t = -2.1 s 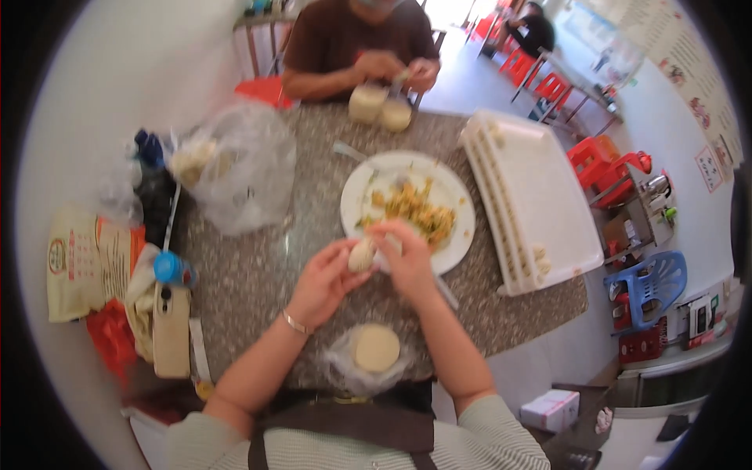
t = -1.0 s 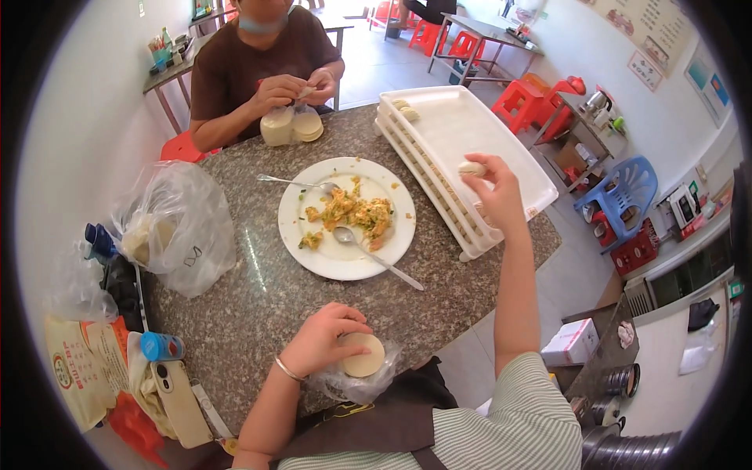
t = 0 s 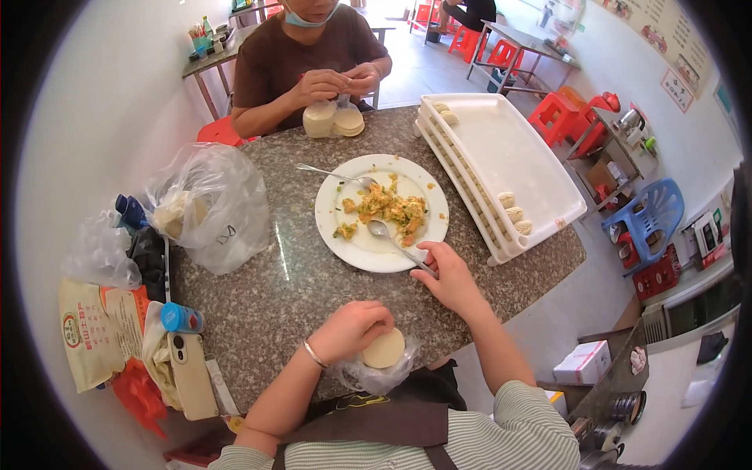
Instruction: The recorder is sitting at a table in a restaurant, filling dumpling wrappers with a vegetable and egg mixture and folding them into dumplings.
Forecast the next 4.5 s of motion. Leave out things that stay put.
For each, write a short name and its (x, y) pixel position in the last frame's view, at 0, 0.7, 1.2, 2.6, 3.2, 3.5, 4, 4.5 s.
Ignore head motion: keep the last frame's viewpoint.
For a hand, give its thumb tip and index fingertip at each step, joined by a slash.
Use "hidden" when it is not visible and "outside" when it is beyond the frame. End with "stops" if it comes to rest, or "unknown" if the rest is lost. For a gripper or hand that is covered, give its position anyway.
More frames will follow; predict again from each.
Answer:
metal spoon: (402, 249) (423, 250) (413, 255) (401, 261) (377, 275) (377, 278) (385, 284) (362, 288)
round dumpling wrapper: (383, 347) (383, 319) (373, 298) (370, 282) (361, 277) (359, 279) (344, 276) (345, 270)
round dumpling wrapper: hidden (381, 325) (360, 315) hidden (359, 306) stops
left hand: (387, 332)/(387, 327) (378, 305)/(381, 299) (360, 286)/(362, 269) (345, 269)/(373, 268) (337, 265)/(361, 260) (339, 272)/(357, 264) (327, 265)/(346, 255) (324, 263)/(342, 253)
right hand: (417, 271)/(421, 250) (447, 274)/(442, 263) (438, 276)/(432, 267) (428, 281)/(420, 271) (416, 299)/(407, 287) (409, 302)/(399, 288) (413, 309)/(405, 292) (402, 307)/(391, 294)

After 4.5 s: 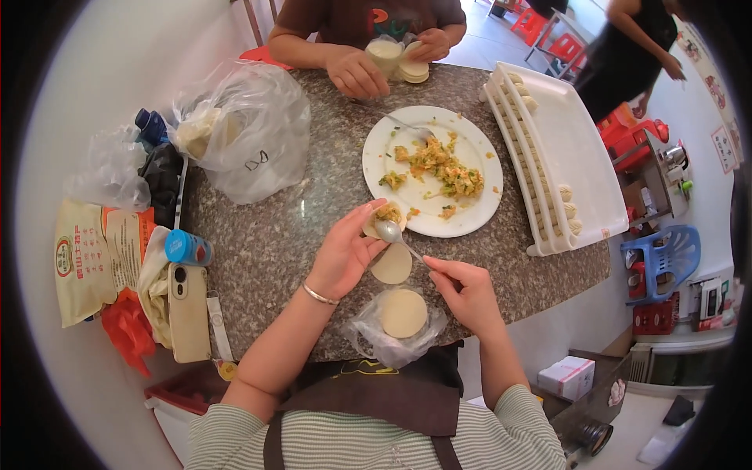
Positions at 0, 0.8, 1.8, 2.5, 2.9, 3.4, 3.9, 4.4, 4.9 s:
metal spoon: (408, 247) (418, 240) (483, 247) stops
round dumpling wrapper: (385, 221) (378, 218) (382, 208) (372, 205) (382, 210) stops
left hand: (366, 208)/(385, 201) (366, 205)/(386, 201) (378, 217)/(375, 192) (368, 213)/(370, 200) (377, 221)/(379, 206) (375, 220)/(378, 208) (374, 215)/(372, 202) stops
right hand: (436, 274)/(428, 257) (439, 272)/(434, 255) (410, 227)/(409, 213) (391, 204)/(392, 199) (395, 204)/(395, 202) (395, 206)/(397, 204) (397, 203)/(398, 202) (392, 207)/(394, 203) (392, 206)/(394, 204)

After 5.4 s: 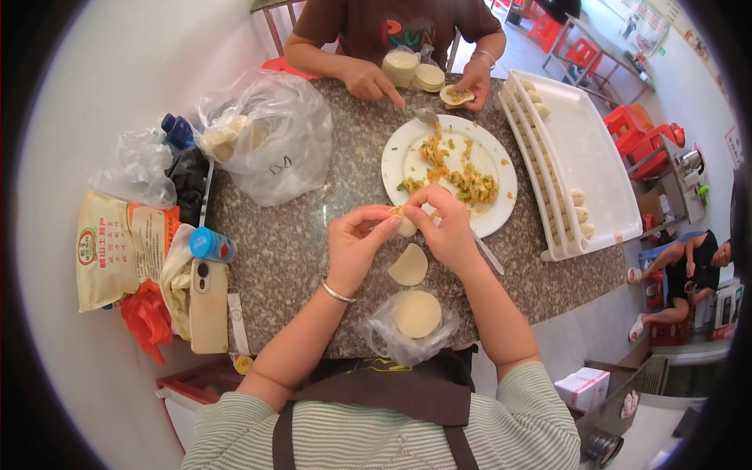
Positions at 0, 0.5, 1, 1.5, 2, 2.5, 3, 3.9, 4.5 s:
round dumpling wrapper: (404, 221) (405, 219) (407, 223) (405, 221) (399, 227) (398, 226) (399, 221) (540, 161) (571, 181)
left hand: (395, 224)/(395, 213) (397, 223)/(394, 207) (395, 222)/(398, 215) (392, 221)/(392, 211) (386, 221)/(387, 214) (382, 217)/(383, 212) (386, 215)/(393, 202) (417, 254)/(416, 249) (399, 262)/(395, 251)
right hand: (409, 210)/(413, 210) (410, 204)/(412, 203) (411, 209)/(413, 206) (405, 210)/(409, 206) (395, 216)/(399, 211) (395, 213)/(399, 208) (400, 208)/(404, 205) (526, 174)/(533, 154) (594, 168)/(587, 159)

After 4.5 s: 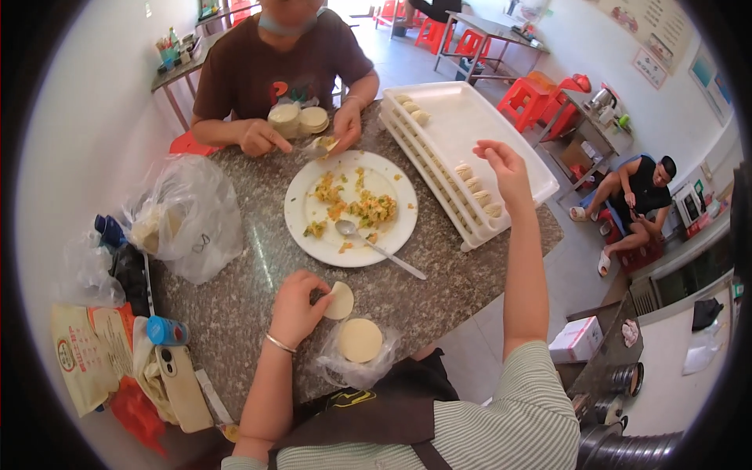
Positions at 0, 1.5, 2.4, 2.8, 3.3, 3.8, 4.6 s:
metal spoon: (378, 249) (397, 242) (388, 240) (362, 278) (359, 278) (359, 264) (363, 273)
round dumpling wrapper: (337, 301) (341, 281) (354, 285) (342, 273) (329, 270) stops
left hand: (330, 300)/(323, 291) (330, 279)/(342, 267) (339, 278)/(357, 273) (316, 264)/(342, 254) (308, 261)/(328, 254) stops
right hand: (486, 150)/(478, 144) (429, 262)/(423, 254) (422, 256)/(415, 248) (402, 298)/(393, 286) (400, 296)/(391, 286) (395, 282)/(389, 272) (398, 288)/(390, 280)

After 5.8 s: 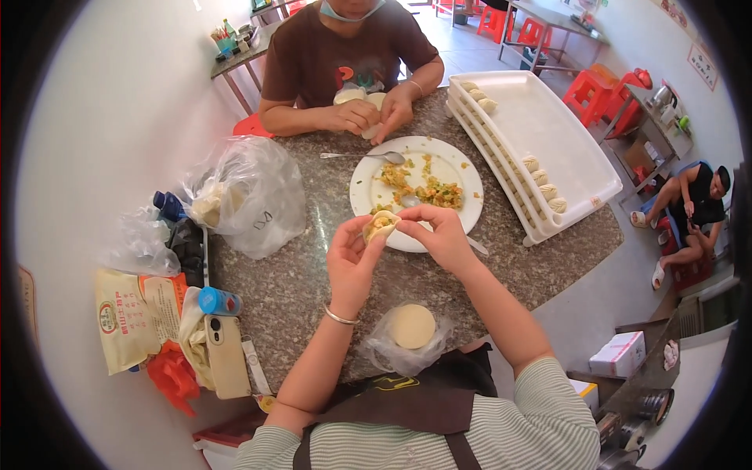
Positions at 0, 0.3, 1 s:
round dumpling wrapper: (382, 226) (370, 228) (365, 237)
left hand: (381, 238)/(372, 213) (366, 243)/(363, 227) (363, 245)/(357, 239)
right hand: (400, 226)/(397, 220) (381, 224)/(379, 225) (380, 242)/(381, 235)

